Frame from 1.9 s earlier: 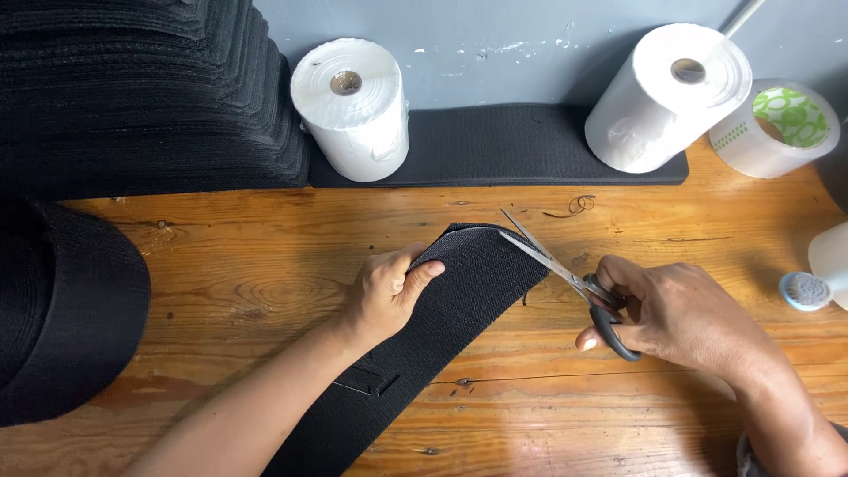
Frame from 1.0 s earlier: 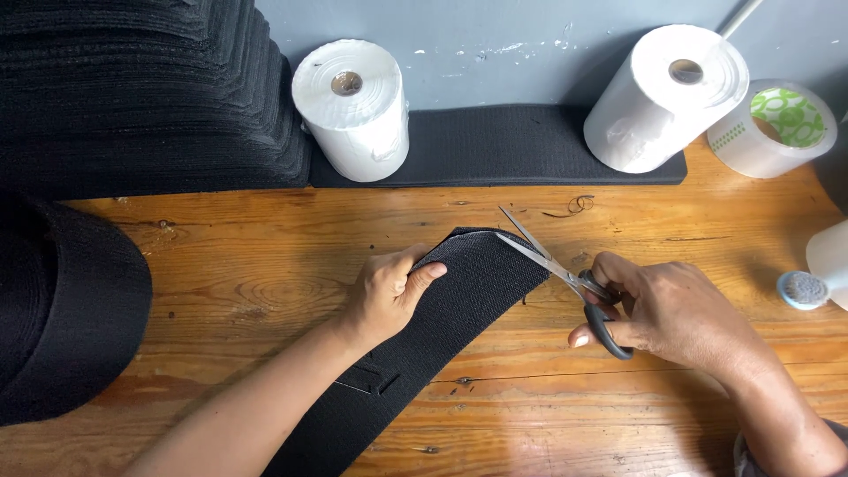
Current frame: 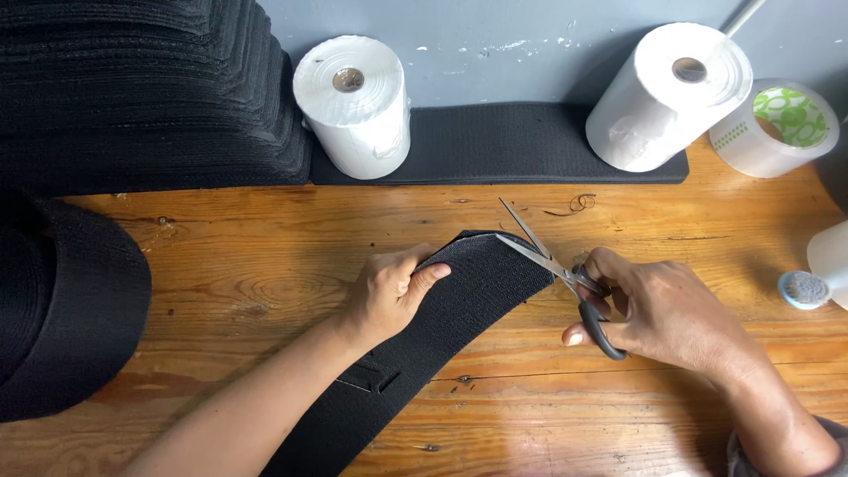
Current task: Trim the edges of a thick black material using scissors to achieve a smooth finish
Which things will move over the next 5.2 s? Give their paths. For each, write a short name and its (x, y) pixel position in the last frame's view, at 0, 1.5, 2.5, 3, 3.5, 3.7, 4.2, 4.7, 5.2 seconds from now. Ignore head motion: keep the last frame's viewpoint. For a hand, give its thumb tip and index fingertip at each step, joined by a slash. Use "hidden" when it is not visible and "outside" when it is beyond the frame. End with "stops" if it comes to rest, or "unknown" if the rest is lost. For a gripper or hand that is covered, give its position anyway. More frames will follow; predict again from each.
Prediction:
right hand: (566, 341)/(594, 298) (565, 336)/(588, 291) (561, 325)/(581, 284) (584, 336)/(589, 282) (579, 339)/(593, 291) (576, 338)/(601, 296) (575, 337)/(605, 303) (574, 334)/(601, 297) (575, 332)/(604, 294)

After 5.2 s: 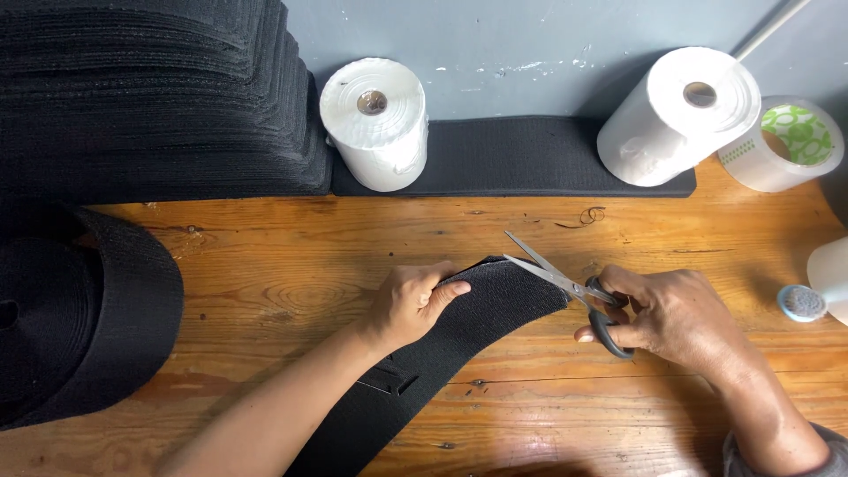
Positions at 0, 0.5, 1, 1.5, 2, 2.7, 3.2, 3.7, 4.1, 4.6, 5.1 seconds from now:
right hand: (583, 339)/(611, 303) (580, 341)/(602, 304) (577, 339)/(595, 292) (583, 338)/(599, 294) (583, 340)/(602, 305) (579, 336)/(610, 307) (577, 338)/(595, 298) (576, 336)/(596, 299) (577, 335)/(607, 302) (575, 334)/(593, 294) (574, 337)/(596, 288)

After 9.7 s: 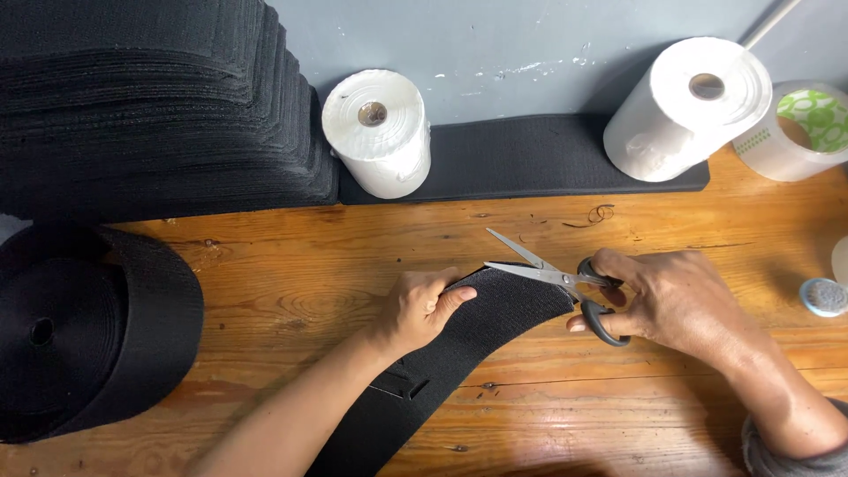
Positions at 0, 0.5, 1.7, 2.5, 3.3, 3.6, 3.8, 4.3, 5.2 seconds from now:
left hand: (468, 293)/(460, 285) (471, 293)/(460, 287) (470, 292)/(463, 285) (470, 291)/(469, 274) (472, 294)/(467, 285) (471, 291)/(469, 276) (471, 290)/(465, 284) (470, 291)/(473, 271) (472, 295)/(471, 281)

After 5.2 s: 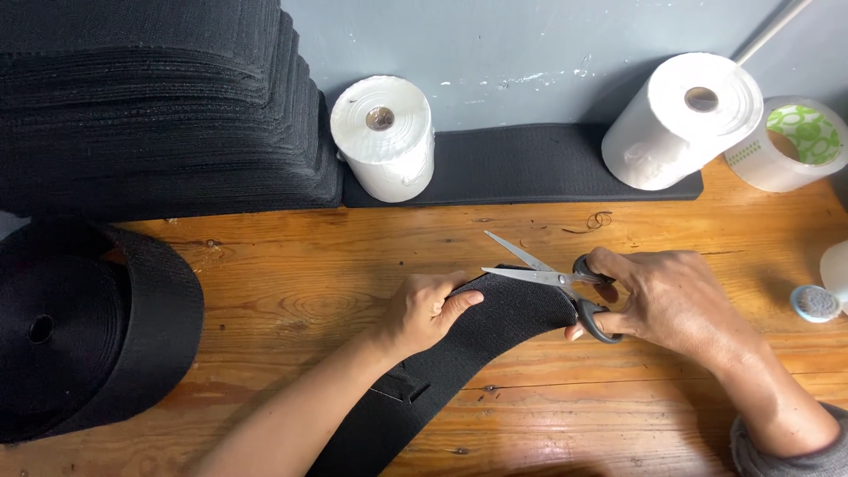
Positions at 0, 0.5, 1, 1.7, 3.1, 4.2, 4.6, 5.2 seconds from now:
black-handled scissors: (562, 280) (562, 279) (563, 280) (564, 285) (561, 286) (560, 284) (573, 283) (590, 254)
left hand: (475, 297)/(473, 284) (475, 296)/(472, 284) (475, 297)/(470, 288) (476, 300)/(477, 282) (476, 300)/(470, 293) (479, 301)/(473, 292) (476, 297)/(477, 279) (476, 278)/(467, 288)
right hand: (571, 337)/(599, 280) (572, 334)/(592, 273) (585, 326)/(594, 280) (581, 337)/(614, 298) (576, 339)/(612, 303) (580, 340)/(612, 299) (588, 317)/(590, 295) (552, 295)/(556, 284)

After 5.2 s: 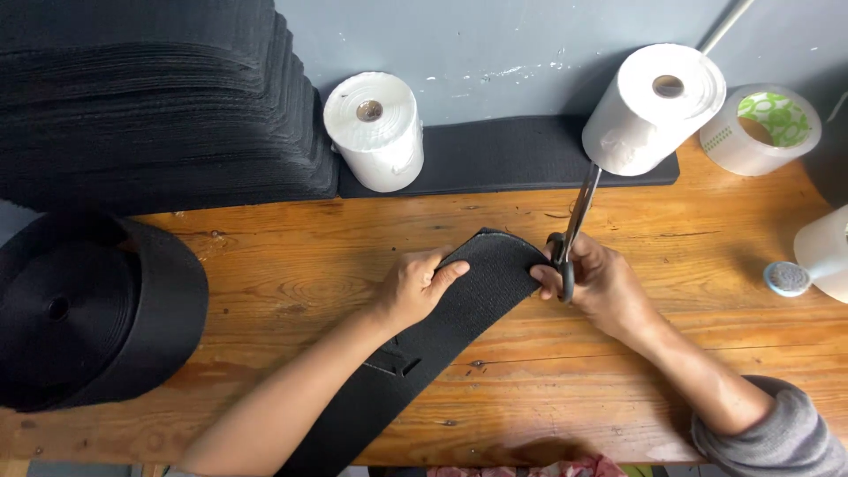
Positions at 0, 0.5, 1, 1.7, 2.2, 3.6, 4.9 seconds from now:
black-handled scissors: (571, 236) (592, 209) (567, 248) (533, 272) (531, 262) (588, 229) (568, 256)
thick black fabric strip with a slot: (415, 347) (424, 340) (473, 285) (492, 254) (483, 251) (401, 360) (404, 363)
left hand: (463, 259)/(455, 270) (474, 239)/(464, 232) (528, 162)/(517, 153) (529, 113)/(525, 122) (522, 115)/(509, 102) (467, 275)/(443, 289) (463, 273)/(457, 281)
right hand: (536, 275)/(541, 265) (541, 253)/(554, 244) (494, 281)/(518, 267) (468, 306)/(492, 287) (469, 297)/(468, 277) (569, 272)/(561, 263) (548, 297)/(545, 287)

